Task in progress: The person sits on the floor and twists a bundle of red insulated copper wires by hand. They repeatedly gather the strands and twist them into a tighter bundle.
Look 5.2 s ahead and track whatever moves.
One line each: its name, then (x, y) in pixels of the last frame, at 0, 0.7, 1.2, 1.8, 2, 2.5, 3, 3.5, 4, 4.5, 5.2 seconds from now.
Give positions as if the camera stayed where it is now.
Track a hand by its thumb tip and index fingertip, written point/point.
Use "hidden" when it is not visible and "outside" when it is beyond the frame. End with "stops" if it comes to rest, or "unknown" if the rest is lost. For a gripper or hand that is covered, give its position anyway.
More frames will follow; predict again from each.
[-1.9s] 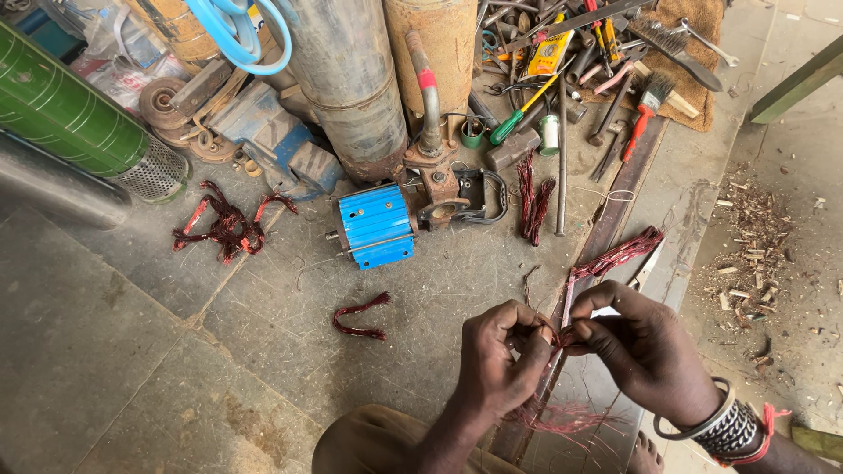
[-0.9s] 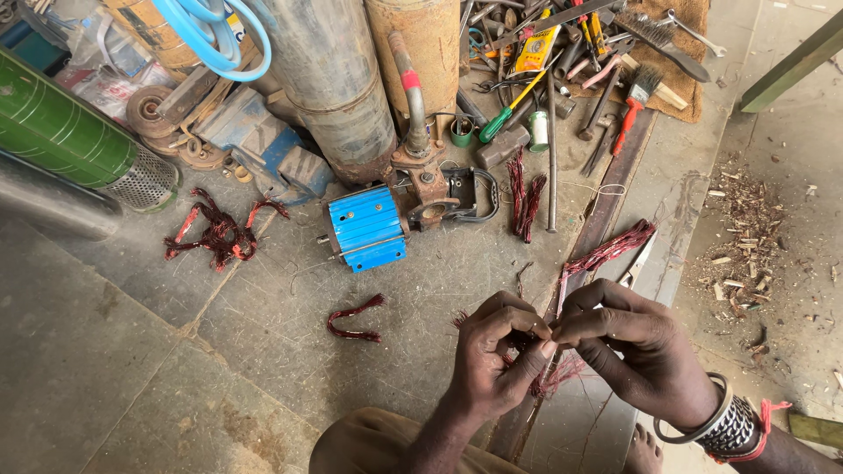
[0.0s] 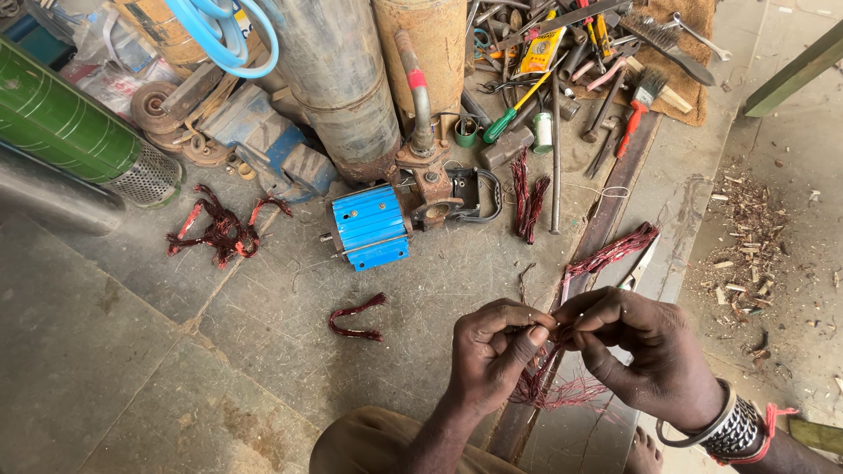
right hand: (578, 342)/(575, 333) (566, 343)/(553, 318) (571, 341)/(562, 320) (578, 345)/(584, 332) (577, 346)/(560, 316) (575, 345)/(553, 322) (565, 355)/(570, 342) (563, 352)/(565, 338) (563, 352)/(552, 323) (561, 351)/(556, 326) (585, 339)/(564, 333)

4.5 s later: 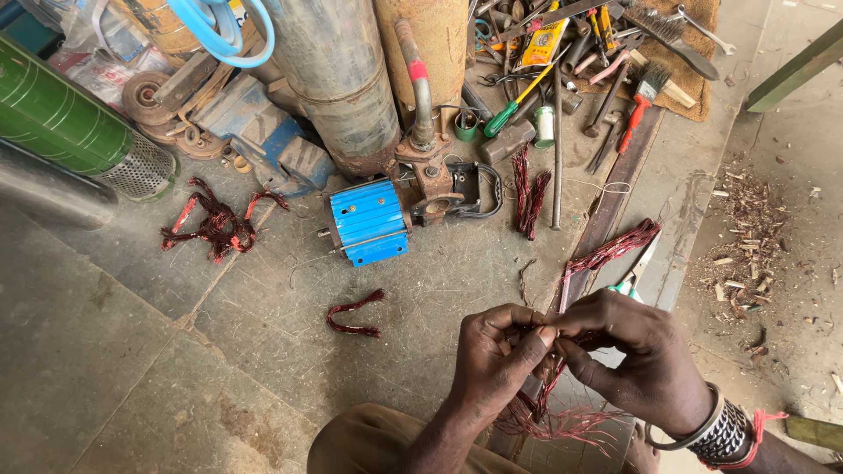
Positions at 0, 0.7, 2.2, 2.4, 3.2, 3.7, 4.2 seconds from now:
red copper wire bundle: (545, 387) (542, 390) (551, 394) (551, 394) (550, 395) (549, 399) (569, 373)
left hand: (547, 333)/(551, 329) (544, 330)/(549, 329) (555, 342)/(556, 333) (554, 342)/(557, 333) (556, 344)/(556, 335) (560, 349)/(559, 340) (580, 444)/(585, 367)
right hand: (562, 351)/(557, 326) (587, 339)/(565, 333) (572, 351)/(554, 324) (571, 353)/(565, 338) (576, 354)/(560, 323) (577, 356)/(545, 328) (617, 311)/(607, 296)

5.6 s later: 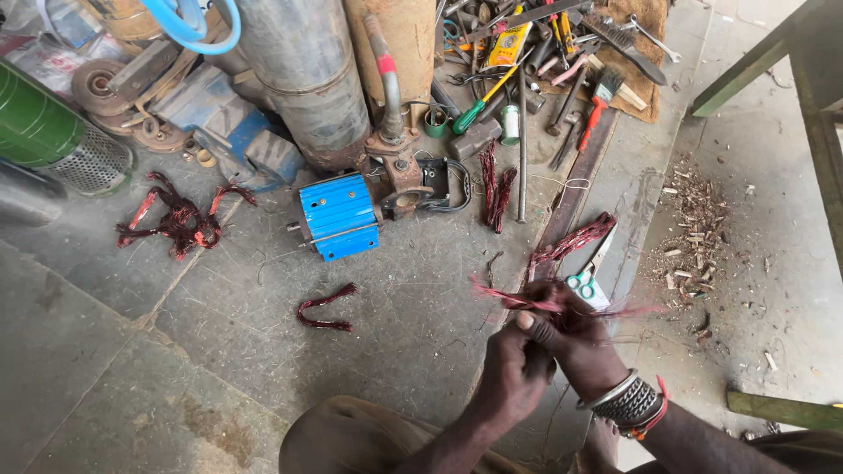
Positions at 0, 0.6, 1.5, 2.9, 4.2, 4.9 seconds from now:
red copper wire bundle: (540, 305) (589, 327) (516, 310) (495, 324) (481, 338) (480, 317)
left hand: (551, 341)/(563, 327) (581, 381)/(576, 375) (546, 322)/(521, 288) (499, 291)/(509, 334) (461, 275)/(478, 295) (510, 296)/(455, 246)
right hand: (532, 320)/(533, 293) (591, 284)/(568, 305) (584, 274)/(577, 279) (503, 362)/(518, 367) (488, 365)/(500, 373) (489, 368)/(495, 385)

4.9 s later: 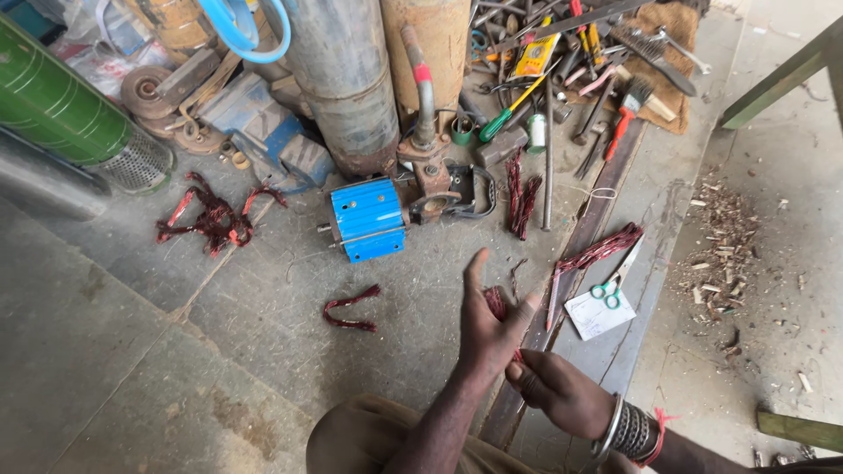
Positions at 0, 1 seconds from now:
red copper wire bundle: (504, 320) (582, 254)
left hand: (536, 299)/(482, 251) (503, 263)/(458, 250)
right hand: (512, 371)/(517, 388) (572, 280)/(569, 280)

